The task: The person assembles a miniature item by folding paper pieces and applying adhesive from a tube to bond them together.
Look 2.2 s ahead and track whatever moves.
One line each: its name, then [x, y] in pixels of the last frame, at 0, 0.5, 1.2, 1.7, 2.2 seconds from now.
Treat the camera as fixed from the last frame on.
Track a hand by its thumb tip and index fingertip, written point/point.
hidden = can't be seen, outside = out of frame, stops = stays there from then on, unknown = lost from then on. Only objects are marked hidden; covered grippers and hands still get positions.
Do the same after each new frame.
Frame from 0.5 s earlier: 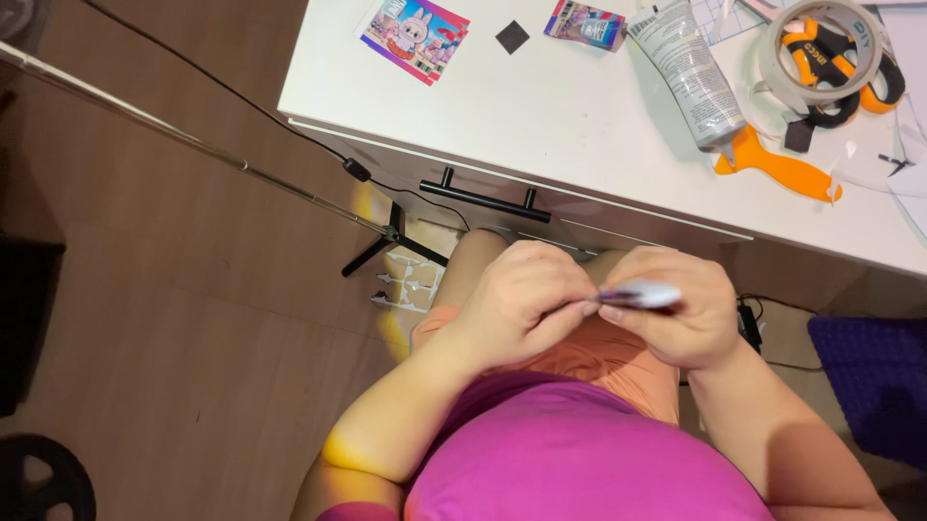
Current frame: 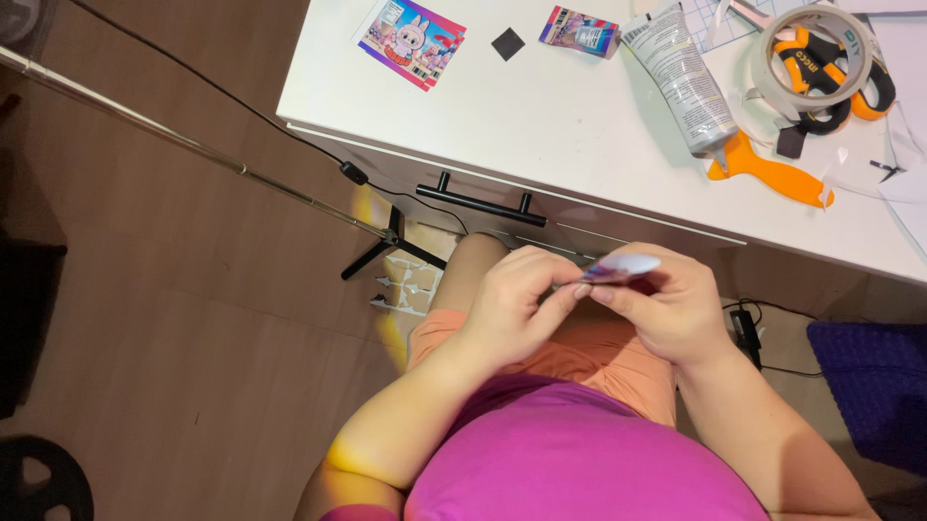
colorful folded paper packet: [617, 271] [601, 242] [627, 342] [627, 340] [628, 309]
left hand: [583, 287]/[585, 284] [569, 255]/[575, 254] [606, 314]/[610, 309] [600, 312]/[607, 306] [591, 293]/[595, 285]
right hand: [585, 290]/[596, 276] [588, 311]/[609, 243] [595, 371]/[618, 307] [597, 368]/[613, 304] [609, 340]/[624, 277]

